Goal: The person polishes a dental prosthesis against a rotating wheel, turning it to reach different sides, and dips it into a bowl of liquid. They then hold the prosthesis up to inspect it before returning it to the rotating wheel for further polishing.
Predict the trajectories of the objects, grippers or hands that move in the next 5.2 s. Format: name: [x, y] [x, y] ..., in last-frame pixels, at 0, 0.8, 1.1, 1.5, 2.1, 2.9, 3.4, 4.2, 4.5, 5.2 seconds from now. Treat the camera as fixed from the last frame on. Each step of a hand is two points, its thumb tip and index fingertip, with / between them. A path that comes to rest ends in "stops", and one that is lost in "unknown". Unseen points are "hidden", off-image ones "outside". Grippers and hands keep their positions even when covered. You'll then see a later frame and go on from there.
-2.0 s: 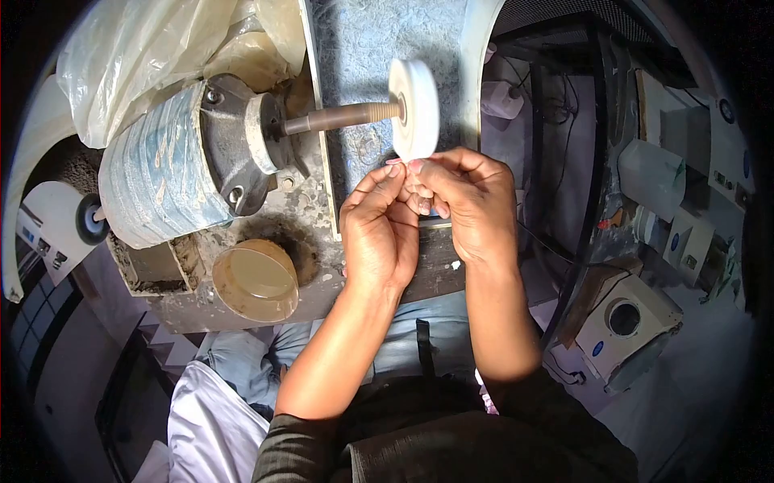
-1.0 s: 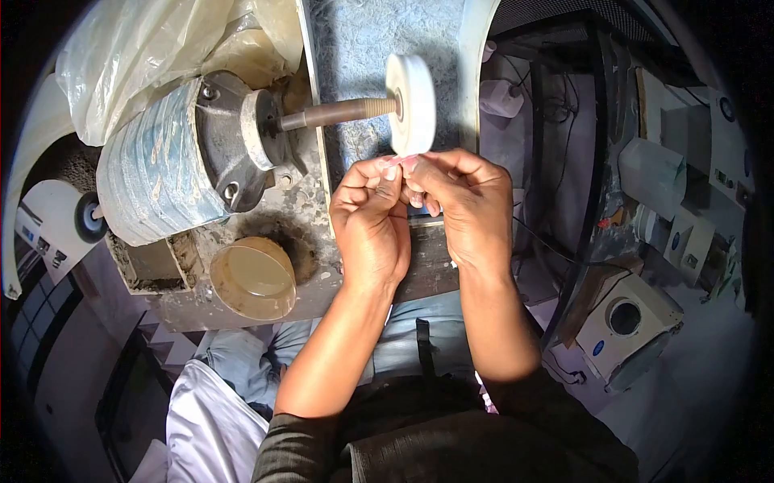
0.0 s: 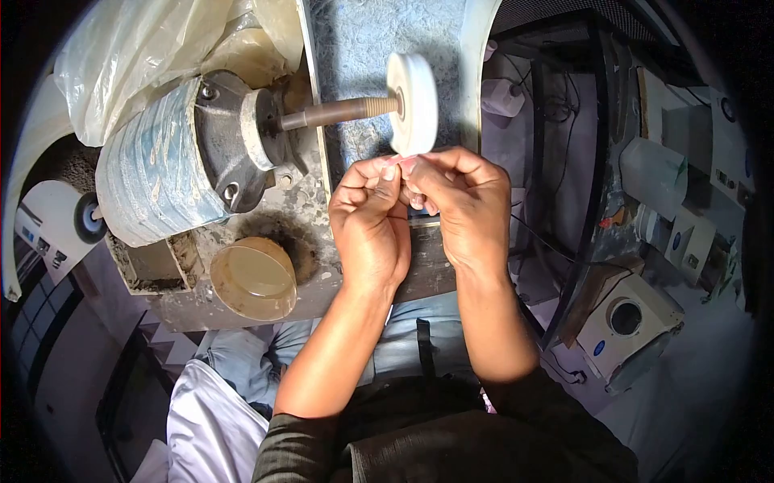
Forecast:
small pink partial denture: [404, 161] [405, 162] [402, 160] [401, 159] [398, 160] [377, 224] [393, 202] [390, 193] [393, 189] [396, 179]
left hand: [385, 165]/[399, 162] [392, 170]/[390, 161] [392, 168]/[391, 162] [383, 160]/[396, 154] [387, 162]/[397, 157] [366, 225]/[361, 215] [368, 212]/[370, 189] [392, 206]/[385, 189] [388, 207]/[376, 186] [374, 194]/[381, 173]
right hand: [412, 162]/[411, 164] [410, 168]/[413, 164] [409, 161]/[407, 160] [411, 160]/[415, 164] [411, 160]/[413, 161] [396, 227]/[402, 212] [413, 208]/[422, 197] [412, 198]/[414, 181] [415, 193]/[415, 178] [423, 188]/[424, 172]

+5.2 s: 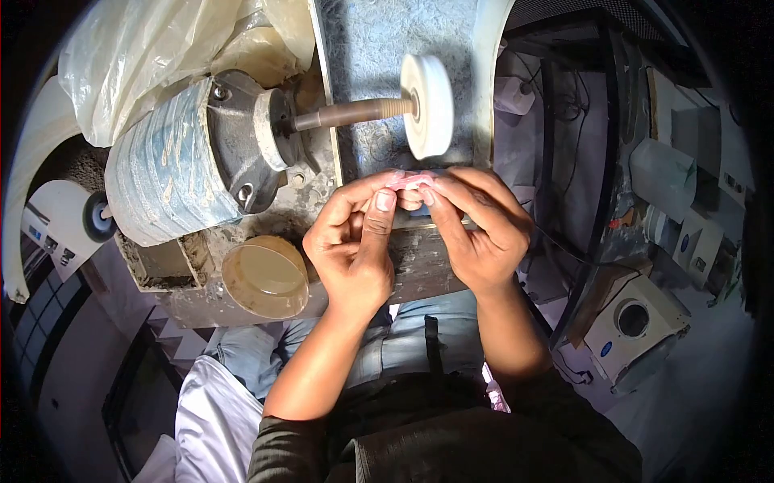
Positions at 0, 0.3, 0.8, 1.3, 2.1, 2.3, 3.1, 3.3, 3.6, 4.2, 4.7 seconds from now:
small pink partial denture: [410, 181] [411, 185] [429, 164] [431, 160] [422, 156] [422, 156] [426, 158] [427, 158] [422, 180] [425, 201] [428, 173]
left hand: [389, 196]/[396, 175] [389, 195]/[394, 178] [411, 177]/[411, 163] [422, 165]/[426, 156] [409, 158]/[412, 153] [410, 156]/[413, 152] [413, 164]/[418, 157] [411, 164]/[416, 157] [402, 184]/[403, 178] [408, 188]/[410, 181] [417, 189]/[419, 175]
right hand: [437, 190]/[438, 175] [434, 193]/[440, 179] [442, 179]/[444, 166] [451, 162]/[446, 154] [440, 160]/[432, 158] [439, 159]/[432, 158] [445, 162]/[439, 160] [444, 161]/[436, 157] [442, 193]/[440, 181] [446, 203]/[446, 189] [446, 188]/[447, 176]

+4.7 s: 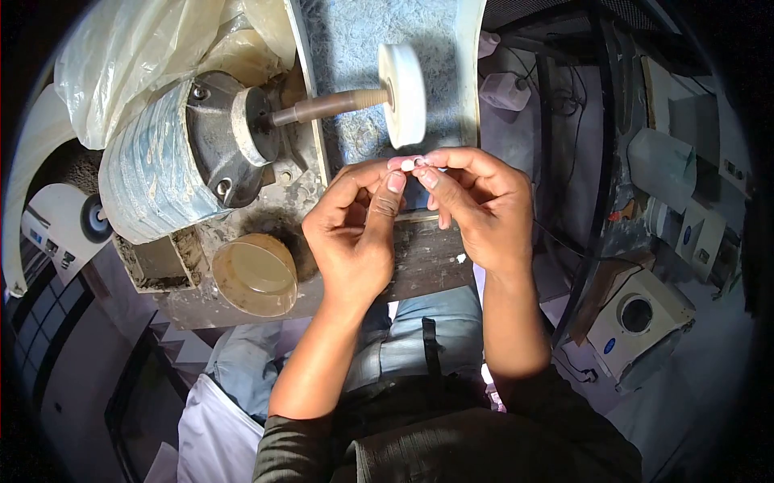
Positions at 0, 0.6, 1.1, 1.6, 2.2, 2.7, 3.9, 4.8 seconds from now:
small pink partial denture: [408, 163] [403, 147] [404, 149] [400, 149] [400, 150] [387, 175] [397, 149] [403, 146]
left hand: [397, 180]/[399, 165] [390, 143]/[399, 150] [388, 144]/[400, 152] [383, 143]/[394, 148] [382, 143]/[396, 149] [370, 190]/[380, 176] [386, 155]/[385, 146] [394, 142]/[394, 134]
right hand: [427, 177]/[429, 166] [421, 147]/[417, 145] [422, 150]/[416, 147] [422, 153]/[413, 150] [422, 150]/[414, 150] [422, 188]/[417, 175] [420, 155]/[420, 146] [423, 149]/[425, 139]

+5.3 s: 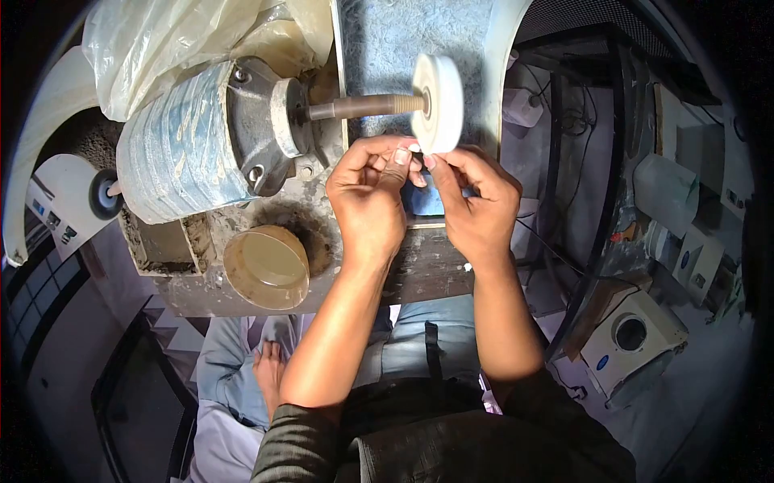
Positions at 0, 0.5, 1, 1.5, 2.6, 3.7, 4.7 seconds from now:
small pink partial denture: [417, 149] [418, 144] [423, 153] [430, 158] [437, 160] [428, 154] [421, 152]
left hand: [407, 149]/[411, 142] [410, 141]/[414, 134] [416, 157]/[415, 147] [422, 173]/[425, 163] [428, 175]/[433, 168] [416, 153]/[421, 145] [414, 155]/[409, 144]
right hand: [438, 158]/[440, 156] [436, 158]/[439, 155] [443, 165]/[446, 154] [452, 162]/[451, 156] [458, 160]/[456, 153] [447, 161]/[444, 156] [441, 165]/[444, 157]

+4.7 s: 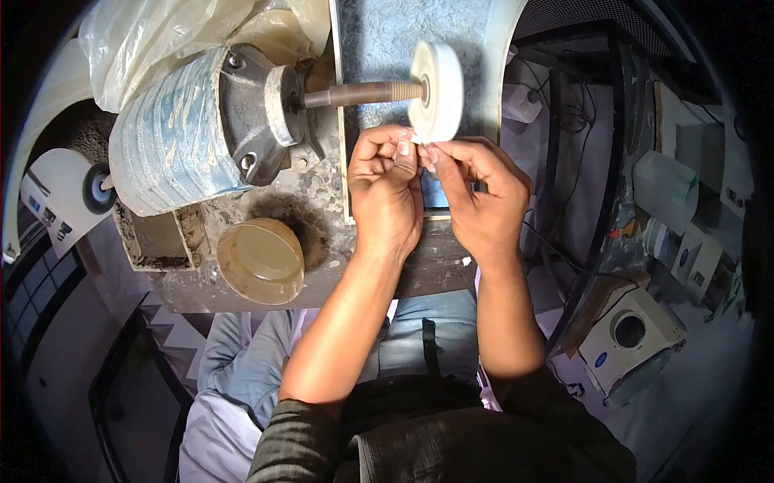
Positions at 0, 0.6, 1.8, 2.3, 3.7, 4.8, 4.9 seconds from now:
small pink partial denture: [418, 141] [420, 143] [451, 141] [452, 140] [452, 150] [446, 143] [442, 143]
left hand: [411, 145]/[406, 134] [412, 147]/[404, 138] [444, 151]/[444, 151] [446, 152]/[446, 152] [442, 151]/[441, 147] [436, 143]/[441, 144] [433, 141]/[435, 138]
right hand: [438, 155]/[442, 147] [442, 156]/[444, 145] [468, 145]/[465, 137] [467, 143]/[465, 135] [462, 171]/[463, 163] [464, 150]/[459, 148] [458, 143]/[457, 145]

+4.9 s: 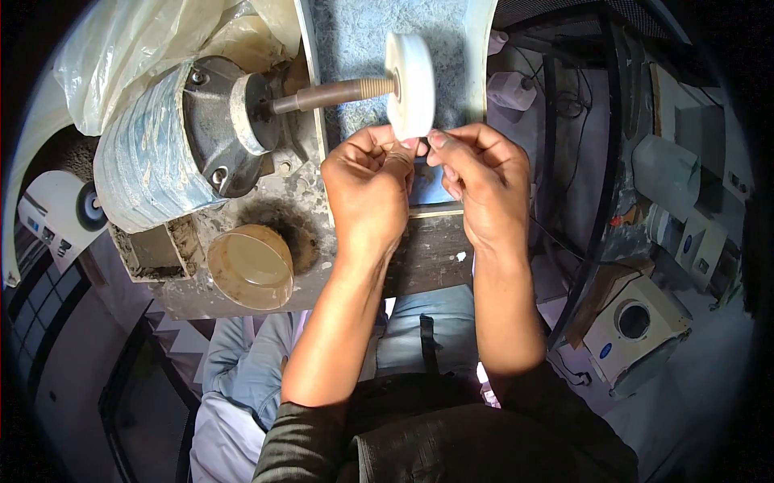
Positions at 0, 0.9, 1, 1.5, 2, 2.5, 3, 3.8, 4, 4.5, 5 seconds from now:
small pink partial denture: [422, 138] [419, 138] [414, 140] [426, 142] [408, 141] [393, 135] [406, 142] [401, 139] [396, 136] [413, 141] [392, 148]
left hand: [412, 137]/[415, 133] [406, 137]/[411, 130] [402, 136]/[408, 124] [413, 145]/[419, 142] [395, 128]/[402, 122] [384, 135]/[390, 131] [394, 141]/[397, 134] [395, 123]/[391, 111] [386, 133]/[382, 125] [398, 148]/[396, 138] [375, 154]/[379, 147]
right hand: [438, 138]/[438, 139] [434, 133]/[434, 134] [429, 130]/[429, 131] [443, 148]/[442, 148] [428, 133]/[428, 133] [413, 152]/[416, 149] [431, 160]/[433, 151] [430, 140]/[433, 135] [421, 147]/[427, 143] [441, 146]/[442, 133] [420, 164]/[422, 152]

